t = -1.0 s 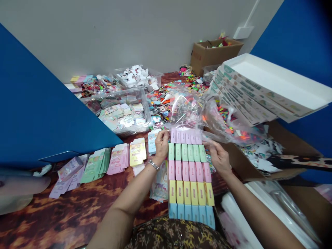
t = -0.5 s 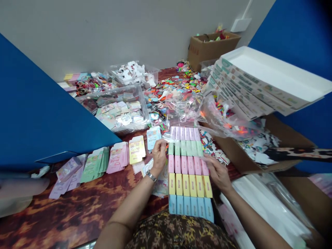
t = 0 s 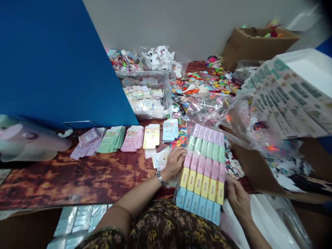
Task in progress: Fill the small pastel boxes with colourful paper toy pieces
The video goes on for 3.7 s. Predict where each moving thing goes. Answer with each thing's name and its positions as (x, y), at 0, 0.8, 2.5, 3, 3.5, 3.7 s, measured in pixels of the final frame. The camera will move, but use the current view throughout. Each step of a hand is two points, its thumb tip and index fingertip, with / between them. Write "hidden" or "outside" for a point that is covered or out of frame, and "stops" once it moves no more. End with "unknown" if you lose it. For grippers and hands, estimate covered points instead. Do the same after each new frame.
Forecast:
display tray filled with pastel boxes: (202, 173) (209, 175) outside (219, 159) (230, 183) (230, 183)
clear plastic wrapping bag: (205, 142) (208, 163) hidden (244, 146) (236, 162) (234, 162)
left hand: (184, 155)/(187, 154) (179, 186)/(183, 184) unknown
right hand: (228, 183)/(223, 176) (219, 217)/(213, 209) unknown

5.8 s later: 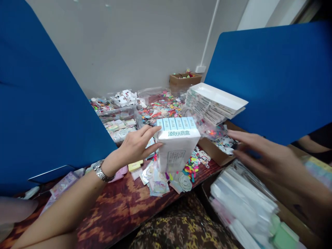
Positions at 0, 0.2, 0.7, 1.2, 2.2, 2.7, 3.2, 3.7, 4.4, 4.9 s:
clear plastic wrapping bag: (177, 142) (175, 142) (174, 141) (177, 133) (177, 134) (178, 145) (177, 141) (175, 143) (173, 142) (176, 140)
left hand: (160, 145)/(162, 130) (163, 144)/(163, 133) (159, 141)/(156, 144) (174, 164)/(179, 160) (174, 151)/(181, 140) (174, 143)/(182, 136) (174, 141)/(173, 137) (161, 125)/(147, 107) (141, 139)/(133, 127) (177, 135)/(174, 120)
right hand: (223, 151)/(213, 136) (194, 142)/(185, 127) (194, 135)/(195, 137) (185, 107)/(180, 101) (179, 95)/(180, 98) (183, 128)/(186, 132) (180, 143)/(181, 144) (178, 142)/(178, 143) (178, 144)/(178, 149) (179, 148)/(178, 148)

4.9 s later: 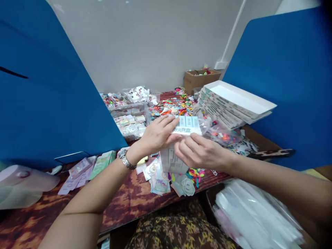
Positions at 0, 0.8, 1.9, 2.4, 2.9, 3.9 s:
display tray filled with pastel boxes: (178, 143) (177, 142) (175, 138) (94, 234) hidden outside
clear plastic wrapping bag: (179, 142) (180, 142) (176, 138) (104, 223) hidden outside
left hand: (180, 137)/(180, 120) (179, 140)/(175, 120) (170, 133)/(160, 115) unknown
right hand: (180, 151)/(180, 150) (211, 139)/(214, 129) (201, 132)/(186, 119) unknown

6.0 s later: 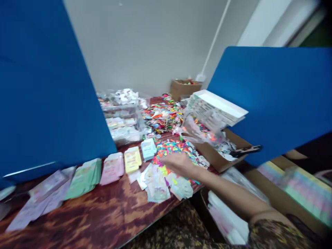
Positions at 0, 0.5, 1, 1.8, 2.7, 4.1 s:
empty white display tray: (220, 105) (226, 100) (139, 173) outside outside outside
closed small purple box: (51, 193) (51, 193) (51, 193) (54, 188) (72, 211) (98, 236)
small purple box with open flaps: hidden hidden hidden (65, 190) (65, 190) (40, 205)
right hand: (165, 165)/(158, 162) (225, 103)/(229, 111) (179, 192)/(169, 195) outside (96, 214)/(94, 199) (119, 212)/(113, 203)

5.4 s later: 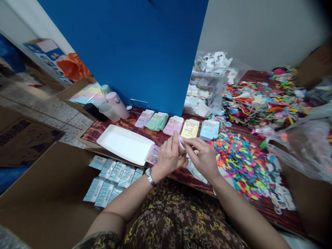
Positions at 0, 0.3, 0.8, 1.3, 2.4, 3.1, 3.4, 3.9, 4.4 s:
small purple box with open flaps: (181, 142) (182, 143) (179, 147) (190, 157) (202, 191) (199, 187) (195, 184) (203, 191) (206, 194)
round pale paper piece: hidden hidden (232, 186) (227, 182) (217, 158) hidden hidden hidden hidden
left hand: (183, 153)/(177, 131) (183, 150)/(178, 130) (189, 161)/(178, 137) (196, 171)/(190, 148) (193, 198)/(205, 181) (188, 192)/(202, 178) (185, 186)/(198, 175) (191, 192)/(206, 180) (195, 197)/(211, 185)
right hand: (186, 144)/(181, 142) (184, 151)/(181, 138) (190, 156)/(185, 151) (225, 192)/(228, 179) (213, 159)/(211, 151) (226, 160)/(223, 153) (220, 159)/(218, 151) (223, 183)/(219, 174) (231, 185)/(228, 179)

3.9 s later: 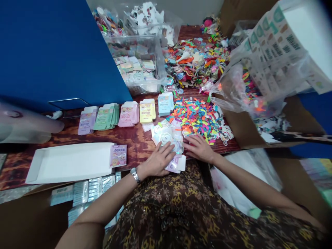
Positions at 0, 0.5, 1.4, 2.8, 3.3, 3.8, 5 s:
small purple box with open flaps: (176, 163) (179, 164) (171, 152) (170, 139) (173, 143) (174, 145) (174, 132)
small white paper toy piece: hidden hidden hidden (225, 129) (220, 130) (223, 134) (176, 129)
left hand: (167, 170)/(175, 154) (172, 172)/(180, 156) (172, 162)/(168, 144) (174, 146)/(166, 131) (176, 150)/(168, 134) (177, 152)/(169, 135) (175, 141)/(170, 125)
right hand: (189, 148)/(185, 142) (195, 145)/(192, 142) (193, 142)/(195, 137) (224, 133)/(223, 127) (219, 132)/(223, 130) (221, 131)/(225, 133) (177, 133)/(172, 130)

